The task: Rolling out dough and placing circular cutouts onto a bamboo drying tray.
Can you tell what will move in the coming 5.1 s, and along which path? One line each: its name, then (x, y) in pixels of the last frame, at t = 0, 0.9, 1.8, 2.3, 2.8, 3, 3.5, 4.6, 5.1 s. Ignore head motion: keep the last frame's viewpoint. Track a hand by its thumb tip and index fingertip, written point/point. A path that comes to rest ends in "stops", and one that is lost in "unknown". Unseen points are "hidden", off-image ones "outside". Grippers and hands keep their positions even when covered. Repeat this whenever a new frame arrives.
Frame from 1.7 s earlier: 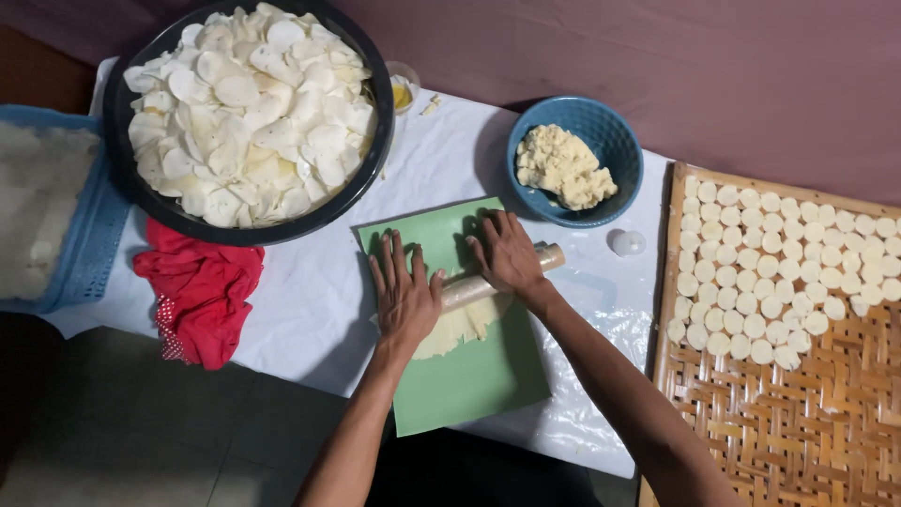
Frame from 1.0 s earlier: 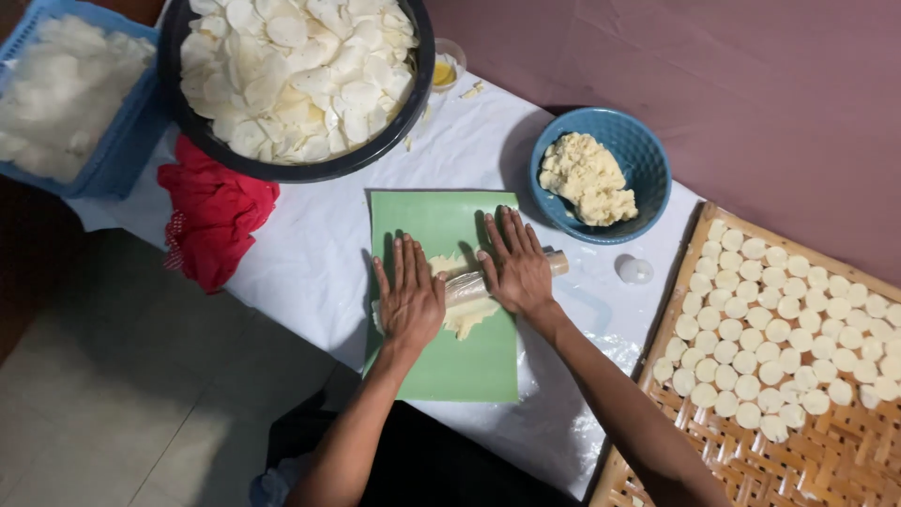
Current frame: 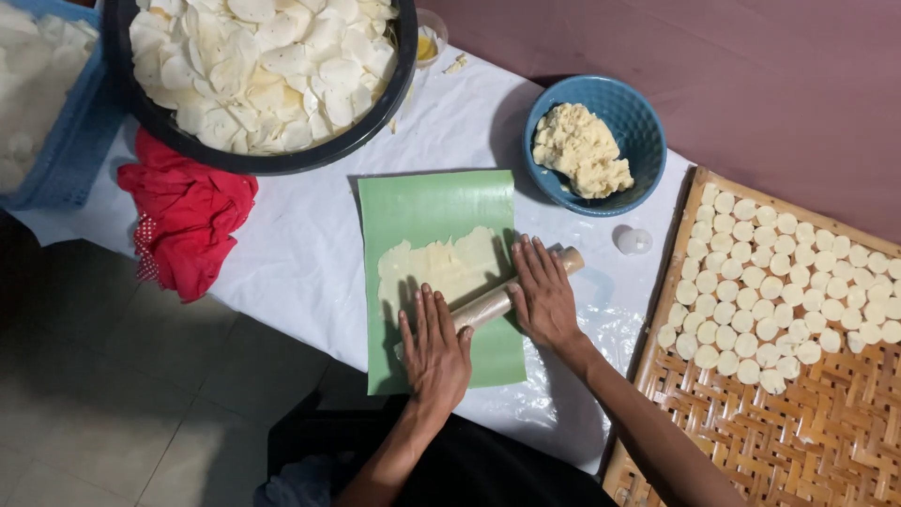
plastic-wrapped wooden rolling pin: (487, 306) (476, 328) (480, 330) (488, 344) (450, 246) (471, 267) (497, 265) (530, 297) (489, 267)
green plastic mat: (441, 282) (441, 282) (441, 282) (444, 284) (503, 289) (504, 299) (516, 307) (516, 307) (504, 304)
flattened dough sheet: (442, 279) (442, 279) (442, 279) (449, 285) (505, 290) (508, 303) (519, 309) (519, 309) (509, 307)
left hand: (469, 327)/(439, 293) (445, 345)/(420, 307) (455, 347)/(435, 306) (441, 383)/(441, 337) (405, 314)/(390, 276) (422, 315)/(418, 280) (486, 269)/(479, 228) (492, 307)/(495, 283) (458, 318)/(442, 291)
right hand: (509, 283)/(512, 243) (502, 305)/(519, 262) (510, 317)/(525, 278) (538, 377)/(542, 376) (601, 307)/(606, 309) (587, 347)/(603, 335) (557, 251)/(577, 234) (624, 318)/(648, 303) (607, 346)/(610, 352)

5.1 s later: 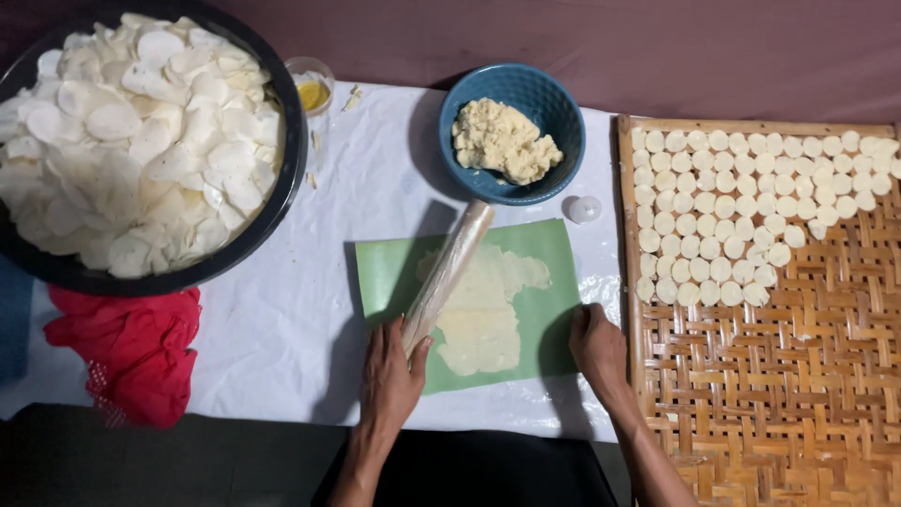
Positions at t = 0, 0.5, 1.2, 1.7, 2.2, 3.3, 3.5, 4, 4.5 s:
plastic-wrapped wooden rolling pin: (441, 282) (369, 304) (397, 329) (418, 357) (407, 364) (352, 250) (373, 274) (393, 268) (441, 356)
green plastic mat: (472, 307) (396, 298) (396, 298) (396, 298) (404, 307) (431, 330) stops
flattened dough sheet: (479, 307) (404, 296) (404, 296) (404, 296) (409, 300) (430, 330) stops
left hand: (427, 343)/(404, 321) (382, 318)/(369, 292) (429, 359)/(392, 332) (469, 389)/(420, 356) (407, 376)/(387, 350) (384, 254)/(338, 223) (403, 310)/(367, 279) (391, 239)/(338, 208) (421, 364)/(397, 330)
right hand: (580, 315)/(585, 318) (422, 247)/(438, 253) (450, 307)/(445, 264) (471, 326)/(467, 286) (521, 314)/(520, 310) (411, 234)/(409, 192) (426, 287)/(424, 244) (407, 223)/(417, 178) (515, 331)/(515, 299)

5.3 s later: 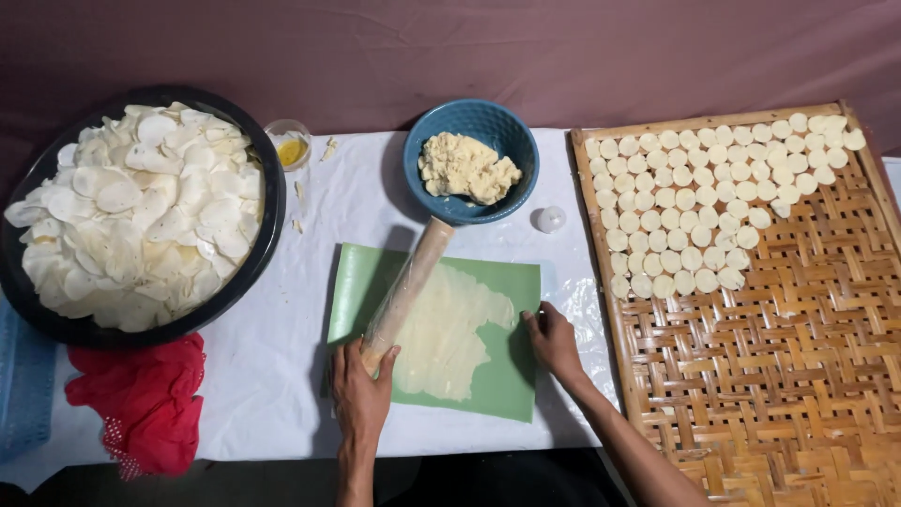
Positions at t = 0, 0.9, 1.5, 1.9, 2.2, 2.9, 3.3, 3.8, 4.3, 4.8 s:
plastic-wrapped wooden rolling pin: (403, 300) (431, 312) (489, 320) (489, 320) (489, 320) (489, 320) (481, 342) (449, 310) (502, 274) (520, 258)
green plastic mat: (435, 332) (475, 333) stops
flattened dough sheet: (442, 331) (479, 336) stops
small piece of dough: hidden hidden hidden hidden hidden (557, 199) (542, 256) (522, 261) stops
left hand: (397, 351)/(366, 344) (428, 350)/(396, 328) (461, 233)/(445, 199) (481, 188)/(494, 165) (482, 180)/(491, 162) (484, 198)/(490, 156) (488, 371)/(471, 350) (449, 351)/(428, 336) (484, 297)/(475, 263) (498, 288)/(497, 252)
right hand: (527, 315)/(531, 313) (487, 192)/(502, 185) (500, 199)/(504, 193) (497, 188)/(499, 194) (500, 196)/(507, 198) (545, 209)/(558, 205) (535, 267)/(543, 262) (522, 271)/(525, 251) (512, 287)/(526, 266) (533, 292)/(517, 280)

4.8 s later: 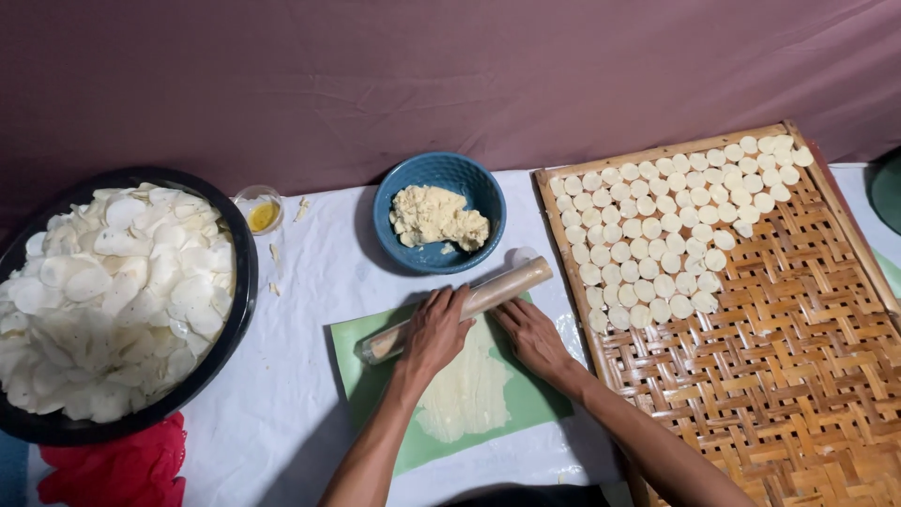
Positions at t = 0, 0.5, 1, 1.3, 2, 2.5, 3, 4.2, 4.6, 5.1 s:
plastic-wrapped wooden rolling pin: (453, 310) (478, 294) (473, 302) (469, 311) (455, 299) (451, 299) (446, 320) (420, 313) (435, 331) (447, 306)
left hand: (470, 323)/(466, 288) (472, 306)/(464, 275) (464, 314)/(476, 280) (462, 316)/(480, 280) (454, 312)/(445, 280) (461, 339)/(445, 303) (459, 326)/(444, 294) (466, 344)/(434, 305) (437, 309)/(411, 290) (456, 347)/(443, 317)
right hand: (505, 324)/(489, 314) (506, 325)/(489, 304) (516, 334)/(507, 322) (510, 265)/(520, 265) (509, 249)/(516, 251) (508, 284)/(507, 248) (509, 279)/(513, 243) (507, 294)/(511, 253) (494, 264)/(509, 229) (507, 291)/(508, 247)

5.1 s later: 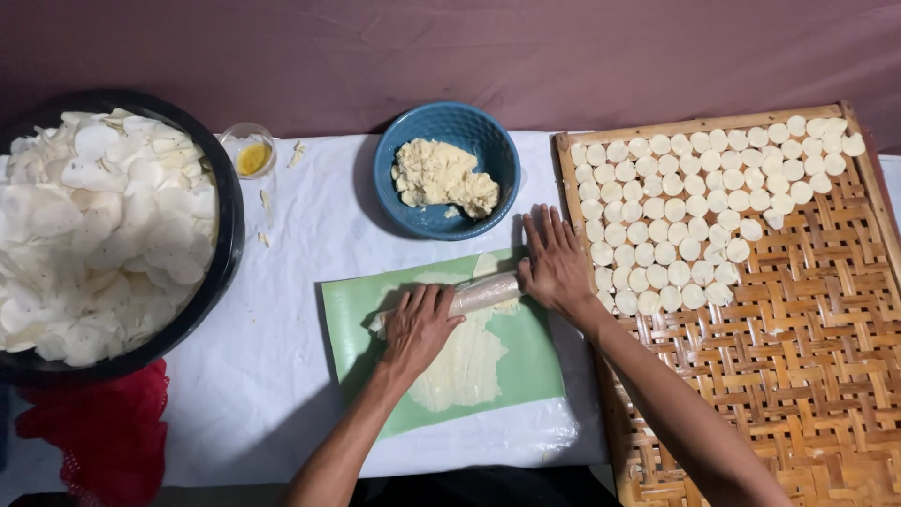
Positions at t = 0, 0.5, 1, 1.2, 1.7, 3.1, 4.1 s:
plastic-wrapped wooden rolling pin: (462, 300) (461, 310) (465, 304) (461, 307) (466, 308) (468, 332) (458, 298)
left hand: (461, 316)/(450, 285) (447, 297)/(425, 270) (449, 292)/(430, 258) (450, 290)/(424, 256) (445, 283)/(417, 250) (446, 309)/(426, 272) (452, 312)/(444, 285)
right hand: (521, 263)/(526, 215) (524, 280)/(523, 238) (525, 272)/(534, 232) (524, 275)/(532, 235) (517, 250)/(540, 217) (512, 276)/(532, 232) (504, 256)/(522, 217)

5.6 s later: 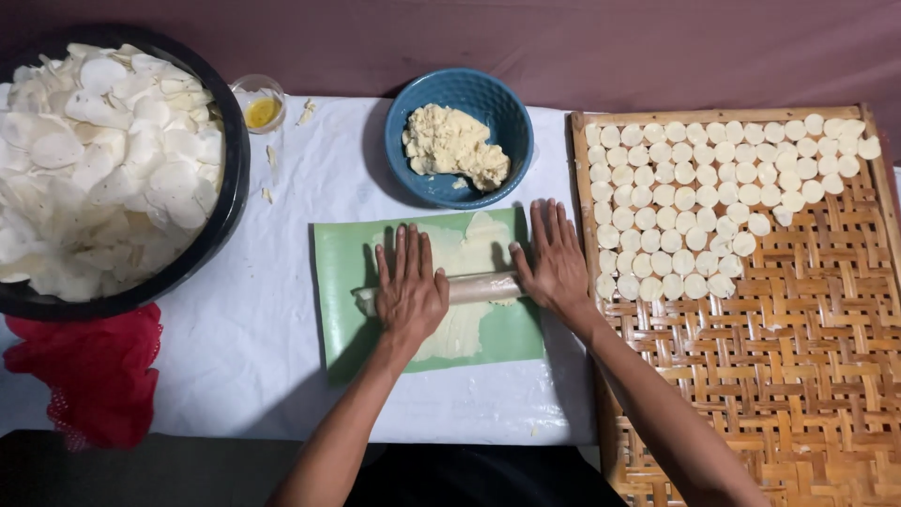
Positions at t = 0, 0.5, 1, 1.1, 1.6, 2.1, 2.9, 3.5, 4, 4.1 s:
plastic-wrapped wooden rolling pin: (456, 290) (456, 291) (457, 291) (459, 302) (465, 308) (472, 284) (475, 346) (477, 291) (469, 306) (469, 300)
left hand: (441, 271)/(424, 234) (446, 269)/(425, 234) (453, 274)/(430, 241) (455, 298)/(435, 264) (456, 325)/(453, 293) (467, 268)/(440, 241) (454, 359)/(460, 328) (470, 259)/(436, 219) (473, 289)/(443, 253) (474, 278)/(442, 240)
right hand: (509, 248)/(533, 203) (514, 251)/(532, 204) (521, 251)/(532, 213) (525, 275)/(533, 237) (523, 259)/(540, 225) (515, 225)/(540, 192) (535, 340)/(549, 300) (519, 232)/(543, 197) (520, 268)/(541, 226) (521, 259)/(541, 217)

